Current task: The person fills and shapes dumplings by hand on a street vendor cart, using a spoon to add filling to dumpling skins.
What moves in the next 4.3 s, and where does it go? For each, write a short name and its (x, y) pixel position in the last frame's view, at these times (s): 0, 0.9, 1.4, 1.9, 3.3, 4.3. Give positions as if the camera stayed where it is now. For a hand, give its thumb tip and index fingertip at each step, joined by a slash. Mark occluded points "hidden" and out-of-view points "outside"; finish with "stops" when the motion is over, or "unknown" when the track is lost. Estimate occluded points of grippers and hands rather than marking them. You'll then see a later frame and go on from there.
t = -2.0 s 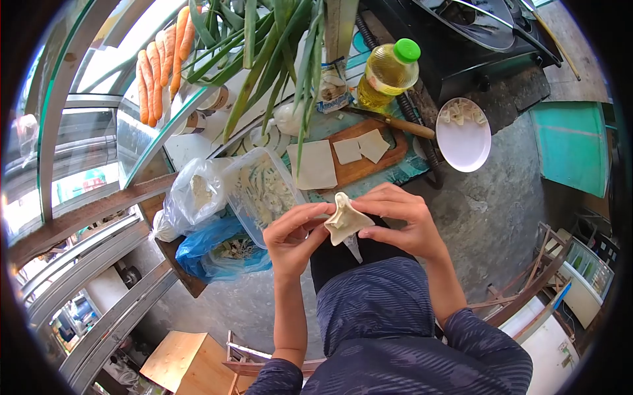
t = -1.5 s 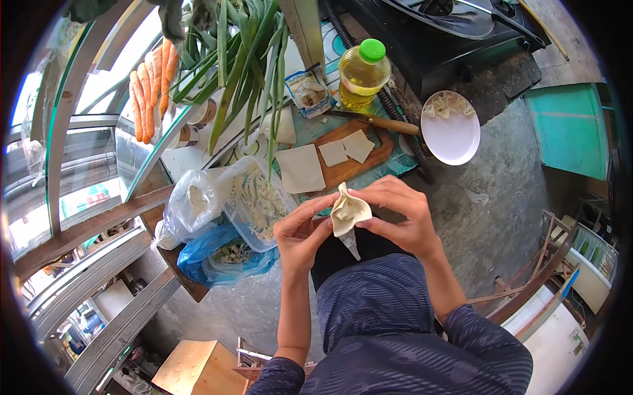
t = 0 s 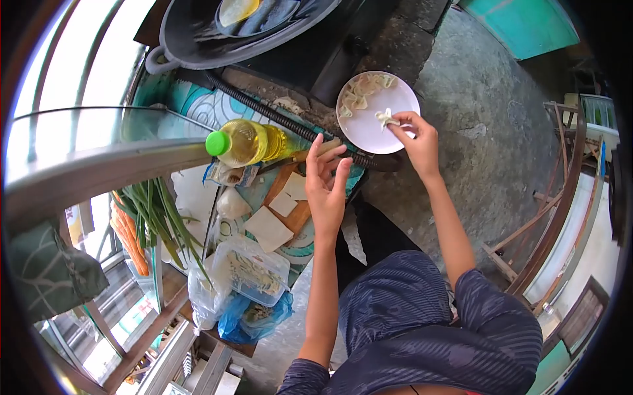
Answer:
folded dumpling: (386, 118) (344, 113) (344, 113) (344, 113) (381, 115) (334, 177)
left hand: (345, 160)/(323, 136) (303, 256)/(301, 246) (286, 301)/(283, 292) (286, 296)/(285, 286) (370, 134)/(367, 122) (319, 200)/(313, 185)
right hand: (391, 127)/(392, 120) (348, 160)/(342, 147) (307, 199)/(302, 183) (335, 167)/(335, 160) (393, 117)/(388, 110) (338, 186)/(330, 170)

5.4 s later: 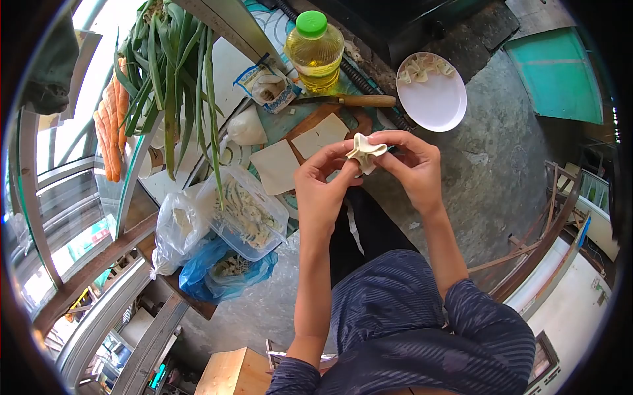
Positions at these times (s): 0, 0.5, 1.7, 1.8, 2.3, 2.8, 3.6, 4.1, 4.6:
folded dumpling: (365, 152) (360, 152) (347, 144) (343, 144) (327, 152) (349, 159) (359, 159) (369, 153) (390, 141)
left hand: (352, 155)/(356, 141) (352, 158)/(351, 145) (334, 161)/(334, 158) (331, 161)/(332, 159) (323, 160)/(322, 149) (335, 161)/(334, 150) (350, 161)/(353, 150) (362, 170)/(359, 148) (374, 155)/(370, 138)
right hand: (376, 156)/(371, 137) (374, 157)/(368, 137) (349, 158)/(348, 136) (348, 157)/(346, 135) (352, 171)/(340, 143) (369, 165)/(360, 152) (375, 168)/(370, 149) (383, 161)/(385, 143) (403, 150)/(402, 131)

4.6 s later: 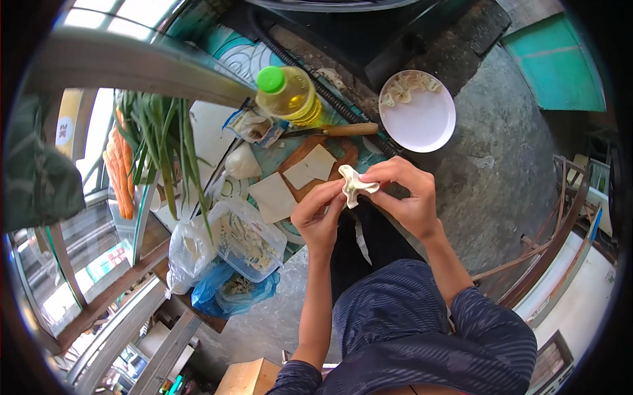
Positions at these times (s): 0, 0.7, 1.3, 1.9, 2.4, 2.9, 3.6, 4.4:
folded dumpling: (354, 185) (410, 137) (406, 136) (397, 136) (398, 138) (391, 115) stops
left hand: (346, 193)/(339, 179) (406, 144)/(405, 122) (403, 144)/(398, 114) (392, 143)/(391, 122) (391, 143)/(395, 127) (386, 120)/(387, 111) (384, 140)/(380, 130) (341, 189)/(336, 181)
right hand: (369, 190)/(364, 175) (424, 140)/(423, 129) (423, 135)/(421, 124) (410, 137)/(408, 124) (410, 139)/(408, 126) (403, 118)/(404, 113) (399, 115)/(398, 110) (411, 124)/(413, 110)

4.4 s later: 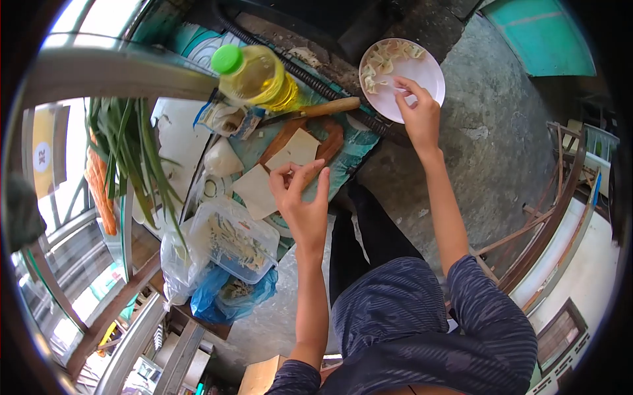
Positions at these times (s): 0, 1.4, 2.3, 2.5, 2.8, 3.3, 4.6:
small square dumpling skin: (303, 146) (298, 154) (297, 149) (299, 148) (294, 152) (291, 150) (284, 161)
left hand: (326, 172)/(319, 164) (251, 290)/(246, 287) (246, 289)/(241, 286) (246, 291)/(241, 288) (246, 293)/(241, 291) (274, 258)/(272, 245) (283, 165)/(286, 162)
right hand: (397, 94)/(397, 78) (302, 150)/(307, 143) (297, 149)/(304, 136) (299, 145)/(305, 137) (294, 145)/(300, 139) (296, 147)/(301, 143) (292, 156)/(296, 149)

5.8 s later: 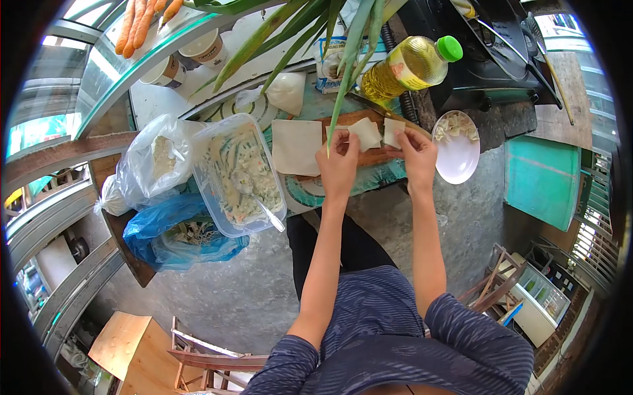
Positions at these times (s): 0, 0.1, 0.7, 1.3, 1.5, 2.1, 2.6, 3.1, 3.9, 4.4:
small square dumpling skin: (365, 134) (365, 136) (362, 140) (360, 138) (360, 139) (359, 142) (352, 145) (365, 135) (362, 139) (345, 162)
small dumpling skin piece: (394, 132) (399, 132) (380, 137) (383, 132) (383, 132) (383, 132) (383, 132) (383, 132) hidden hidden
left hand: (356, 135)/(356, 138) (355, 135)/(355, 137) (353, 138)/(353, 142) (346, 139)/(346, 136) (351, 143)/(349, 137) (353, 140)/(352, 135) (350, 140)/(350, 137) (356, 136)/(356, 129) (335, 136)/(351, 133) (323, 148)/(345, 149)
right hand: (398, 131)/(393, 128) (401, 131)/(396, 128) (383, 137)/(380, 134) (388, 140)/(383, 134) (375, 148)/(378, 139) (375, 148)/(373, 143) (374, 147)/(373, 144) (376, 136)/(370, 137) (362, 156)/(359, 139) (359, 172)/(358, 160)

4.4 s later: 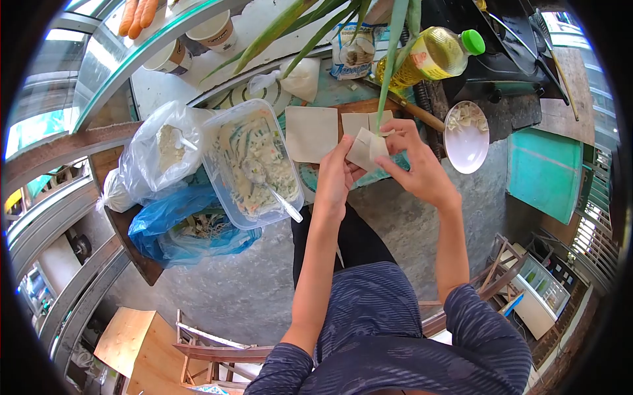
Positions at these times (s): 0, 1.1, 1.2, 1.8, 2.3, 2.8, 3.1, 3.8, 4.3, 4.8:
small square dumpling skin: (367, 150) (281, 223) (275, 225) (227, 232) (218, 226) (221, 223) (216, 221) stops
metal spoon: (275, 195) hidden hidden (273, 196) (264, 173) (271, 189) (267, 194) (260, 196) (263, 197) (268, 196)
left hand: (344, 136)/(365, 137) (262, 208)/(287, 199) (266, 215)/(282, 204) (214, 227)/(227, 217) (204, 224)/(219, 211) (207, 219)/(222, 209) (203, 220)/(220, 209) (209, 221)/(216, 209) (193, 226)/(213, 210) (197, 225)/(209, 211)
right hand: (382, 160)/(381, 148) (291, 227)/(295, 204) (284, 228)/(287, 209) (278, 228)/(285, 209) (268, 192)/(264, 181) (280, 202)/(277, 196) (279, 205)/(276, 201) (261, 213)/(256, 206) (262, 209)/(261, 205) (277, 198)/(269, 197)

